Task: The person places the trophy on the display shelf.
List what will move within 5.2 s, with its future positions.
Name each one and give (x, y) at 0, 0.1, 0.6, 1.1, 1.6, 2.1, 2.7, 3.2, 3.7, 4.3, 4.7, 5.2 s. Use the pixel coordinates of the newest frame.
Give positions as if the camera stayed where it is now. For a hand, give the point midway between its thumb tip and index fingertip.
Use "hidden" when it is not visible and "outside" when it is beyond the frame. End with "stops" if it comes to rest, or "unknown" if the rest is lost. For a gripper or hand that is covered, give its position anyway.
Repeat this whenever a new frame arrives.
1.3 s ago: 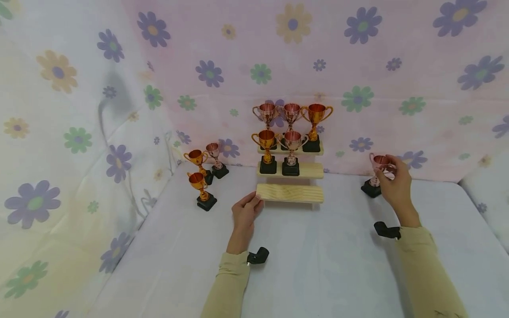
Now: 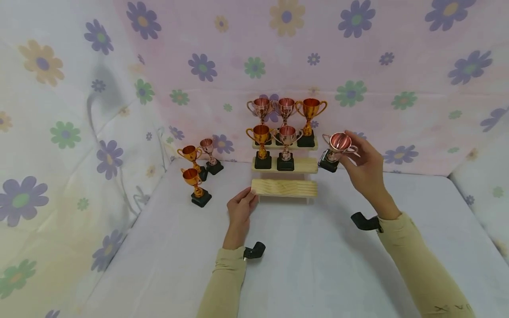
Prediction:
small rose-gold trophy: (335, 152) (330, 150) (314, 151) (311, 149) stops
left hand: (248, 190) (248, 189) (248, 189) (248, 190) (248, 190) (249, 190) (248, 192) (248, 191) (224, 204) (174, 181) (187, 177) (199, 180)
right hand: (335, 145) (331, 142) (315, 139) (309, 135) (312, 141) (316, 181) (307, 194) stops

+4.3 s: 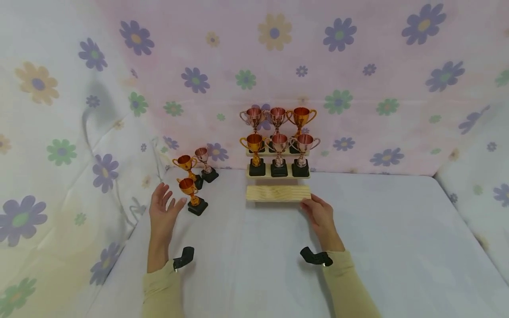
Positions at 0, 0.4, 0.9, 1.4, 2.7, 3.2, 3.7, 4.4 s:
small gold trophy: (192, 196) (195, 196) (198, 200) (243, 192) (297, 182) stops
left hand: (170, 190) (183, 185) (195, 188) (235, 183) (296, 169) stops

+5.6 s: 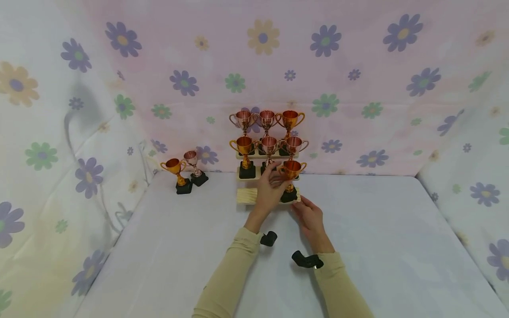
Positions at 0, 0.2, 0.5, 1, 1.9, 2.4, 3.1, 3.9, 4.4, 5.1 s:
small gold trophy: (179, 177) (179, 177) (179, 177) (179, 177) (179, 177) (179, 177) (178, 177) (217, 186) (267, 182) (267, 182)
left hand: (282, 171) (284, 171) (287, 171) (285, 170) (237, 190) (165, 183) (165, 165) (208, 173) (262, 171) (217, 179)

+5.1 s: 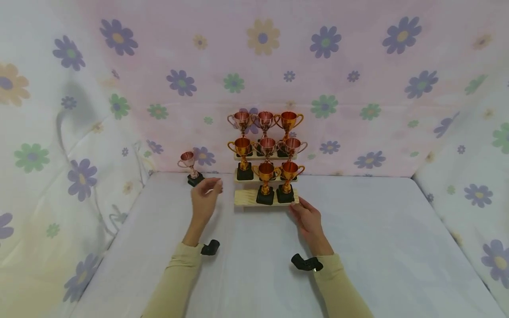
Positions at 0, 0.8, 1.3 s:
small rose-gold trophy: (192, 169) (194, 169) (232, 181)
left hand: (215, 180) (185, 157) (222, 170)

